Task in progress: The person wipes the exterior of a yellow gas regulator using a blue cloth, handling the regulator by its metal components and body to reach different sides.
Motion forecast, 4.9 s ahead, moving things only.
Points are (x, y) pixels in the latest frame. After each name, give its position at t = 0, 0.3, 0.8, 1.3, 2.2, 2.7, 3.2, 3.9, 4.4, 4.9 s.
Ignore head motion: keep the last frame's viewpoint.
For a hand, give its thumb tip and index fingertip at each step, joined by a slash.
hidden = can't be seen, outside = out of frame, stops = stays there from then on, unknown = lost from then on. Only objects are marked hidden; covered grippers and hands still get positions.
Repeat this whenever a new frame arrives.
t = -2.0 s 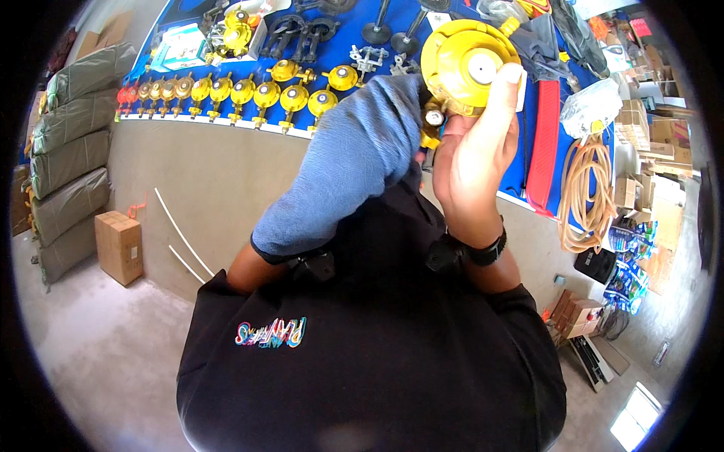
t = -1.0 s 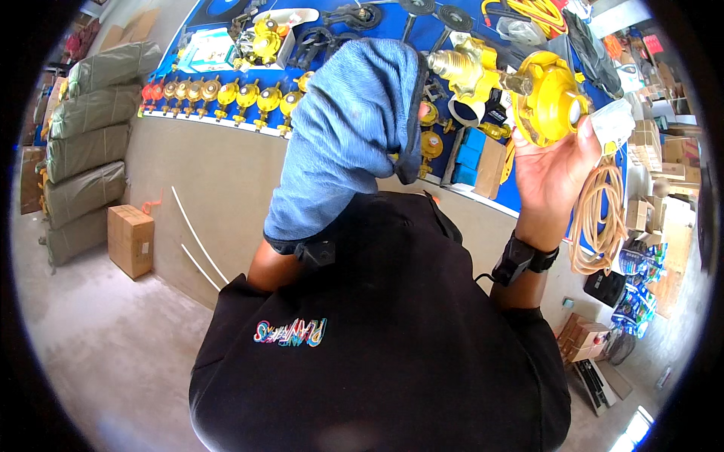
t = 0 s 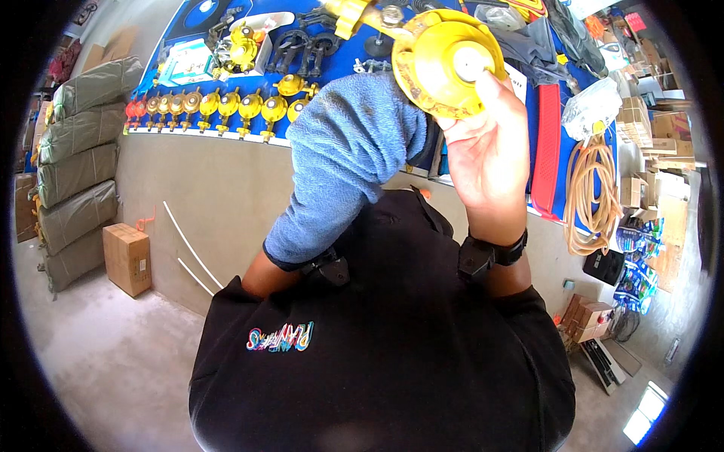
yellow gas regulator: (446, 62) (439, 66) (424, 81) (442, 77) (617, 178) (637, 213) (639, 212) (637, 213) (631, 199) (640, 201)
blue cloth: (348, 153) (343, 156) (324, 149) (338, 140) (547, 175) (580, 207) (583, 204) (574, 206) (598, 213) (589, 218)
left hand: (400, 140)/(396, 97) (421, 122)/(395, 99) (386, 140)/(364, 99) (388, 137)/(377, 97) (561, 177)/(576, 137) (588, 206)/(593, 168) (587, 197)/(596, 167) (583, 205)/(587, 167) (601, 211)/(616, 177) (600, 212)/(608, 187)
right hand: (481, 72)/(474, 55) (460, 83)/(482, 67) (408, 110)/(444, 20) (428, 93)/(450, 28) (595, 213)/(635, 152) (625, 240)/(648, 185) (628, 238)/(649, 184) (622, 232)/(650, 192) (635, 214)/(638, 176) (637, 219)/(651, 186)

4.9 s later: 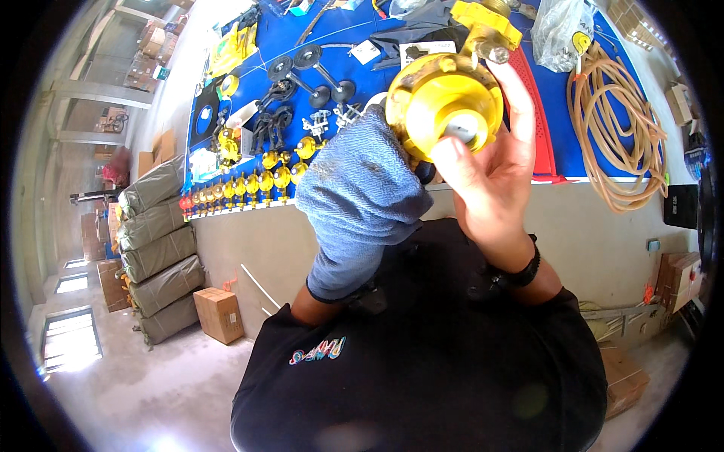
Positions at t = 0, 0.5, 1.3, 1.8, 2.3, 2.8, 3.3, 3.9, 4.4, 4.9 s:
yellow gas regulator: (446, 104) (436, 116) (432, 120) (434, 135) (458, 142) (451, 146) (464, 125) (441, 129) (427, 122) (428, 125)
blue cloth: (358, 194) (356, 197) (359, 200) (355, 202) (342, 196) (338, 193) (348, 182) (343, 185) (355, 201) (341, 203)
left hand: (422, 167)/(405, 128) (429, 188)/(408, 128) (433, 188)/(415, 140) (410, 187)/(384, 144) (373, 193)/(349, 156) (382, 193)/(358, 153) (412, 190)/(397, 138) (362, 205)/(348, 183) (392, 189)/(373, 150) (404, 191)/(380, 152)
right hand: (442, 141)/(495, 51) (413, 170)/(481, 57) (417, 172)/(470, 62) (421, 189)/(465, 62) (488, 181)/(467, 80) (475, 184)/(463, 87) (500, 140)/(471, 85) (475, 142)/(458, 85) (451, 138)/(457, 97) (446, 143)/(458, 93)

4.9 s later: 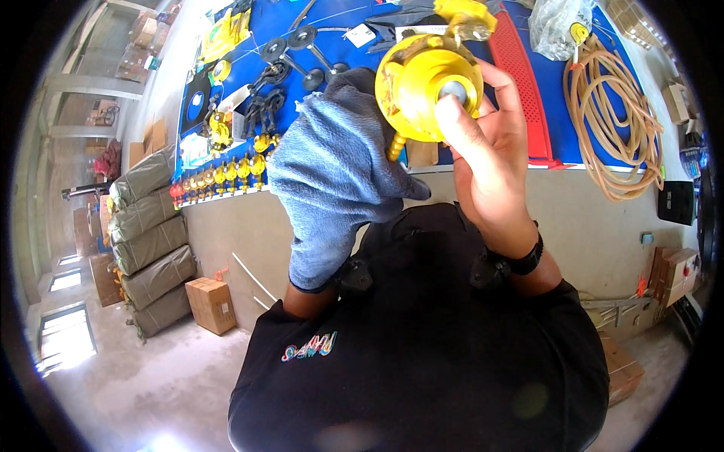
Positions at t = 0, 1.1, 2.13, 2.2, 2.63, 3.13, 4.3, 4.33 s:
yellow gas regulator: (430, 86) (413, 99) (424, 111) (426, 114) (426, 150) (428, 150) (432, 157) (431, 157)
blue cloth: (336, 172) (340, 183) (348, 192) (343, 189) (325, 189) (333, 199) (342, 206) (341, 206)
left hand: (403, 160)/(378, 118) (393, 159)/(381, 123) (402, 181)/(370, 133) (381, 181)/(347, 142) (374, 178)/(375, 137) (393, 171)/(380, 146) (406, 177)/(393, 143) (405, 175)/(391, 142)
right hand: (450, 102)/(460, 56) (404, 141)/(447, 63) (422, 146)/(452, 66) (430, 142)/(454, 61) (431, 187)/(422, 79) (419, 190)/(417, 85) (436, 189)/(409, 85) (435, 188)/(410, 83)

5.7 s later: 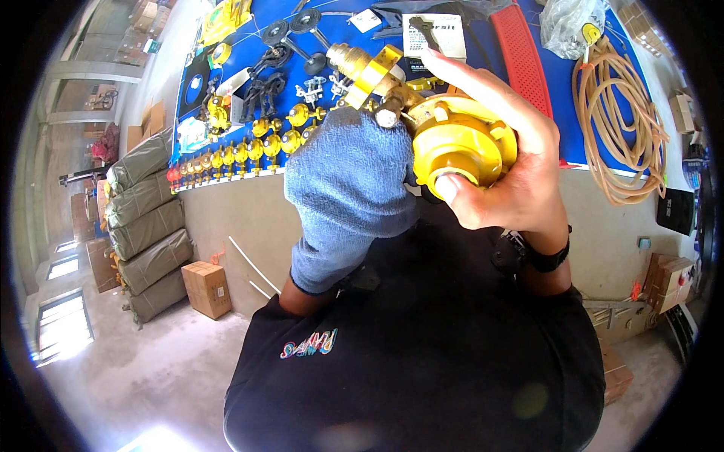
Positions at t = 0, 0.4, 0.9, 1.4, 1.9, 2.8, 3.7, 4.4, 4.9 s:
yellow gas regulator: (455, 138) (456, 140) (444, 140) (415, 140) (276, 123) (163, 107) (157, 128) stops
blue cloth: (345, 190) (344, 193) (338, 196) (318, 197) (247, 171) (188, 165) stops
left hand: (408, 163)/(392, 131) (398, 159)/(388, 136) (398, 160)/(382, 134) (372, 162)/(362, 141) (279, 161)/(270, 124) (208, 155)/(195, 145) (193, 158)/(190, 140) (198, 149)/(192, 131) (199, 150)/(190, 133)
right hand: (460, 182)/(436, 63) (459, 179)/(434, 59) (447, 184)/(422, 62) (417, 180)/(401, 54) (264, 132)/(287, 63) (158, 107)/(166, 91) (153, 146)/(159, 94) (153, 148)/(156, 98) (161, 152)/(157, 107)

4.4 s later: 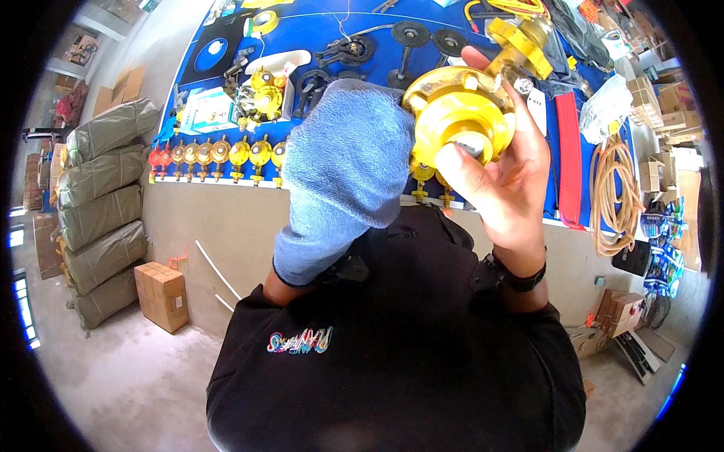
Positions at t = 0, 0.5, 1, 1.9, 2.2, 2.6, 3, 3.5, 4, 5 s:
yellow gas regulator: (460, 114) (456, 122) (457, 135) (444, 144) (450, 144) (443, 143) (443, 140) (434, 151) (448, 133) (448, 141)
blue cloth: (343, 172) (344, 176) (345, 187) (335, 192) (341, 194) (337, 192) (346, 187) (340, 193) (352, 190) (350, 197)
left hand: (391, 163)/(398, 130) (396, 165)/(395, 133) (406, 186)/(400, 154) (387, 181)/(386, 146) (394, 191)/(395, 161) (389, 190)/(393, 153) (388, 195)/(394, 151) (416, 193)/(412, 132) (404, 179)/(399, 150) (411, 174)/(407, 147)
right hand: (445, 152)/(470, 59) (439, 164)/(458, 72) (447, 174)/(460, 79) (443, 184)/(443, 90) (435, 181)/(452, 86) (436, 179)/(439, 90) (439, 159)/(432, 93) (429, 170)/(420, 102) (445, 143)/(454, 85) (443, 159)/(447, 100)

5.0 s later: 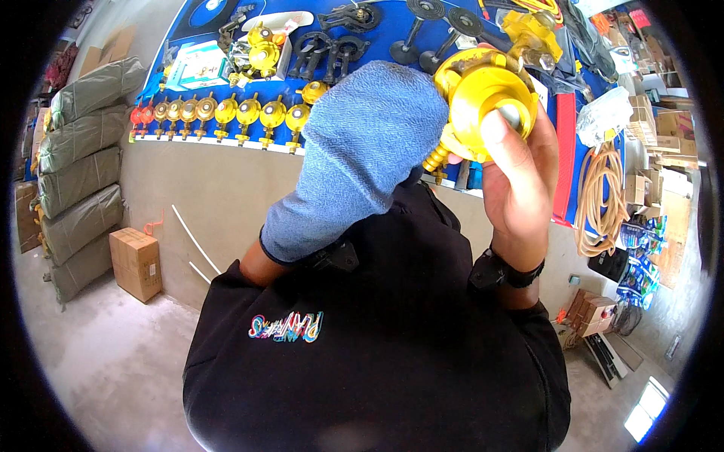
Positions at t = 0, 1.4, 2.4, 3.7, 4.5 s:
yellow gas regulator: (486, 102) (488, 94) (484, 93) (481, 136) (483, 148)
blue cloth: (360, 153) (360, 150) (356, 154) (345, 169) (344, 175)
left hand: (431, 135)/(431, 106) (446, 145)/(439, 103) (435, 149)/(443, 117) (416, 171)/(432, 155) (412, 172)/(432, 159)
right hand: (487, 117)/(486, 62) (502, 106)/(492, 51) (499, 99)/(476, 46) (508, 168)/(457, 88) (493, 196)/(463, 95)

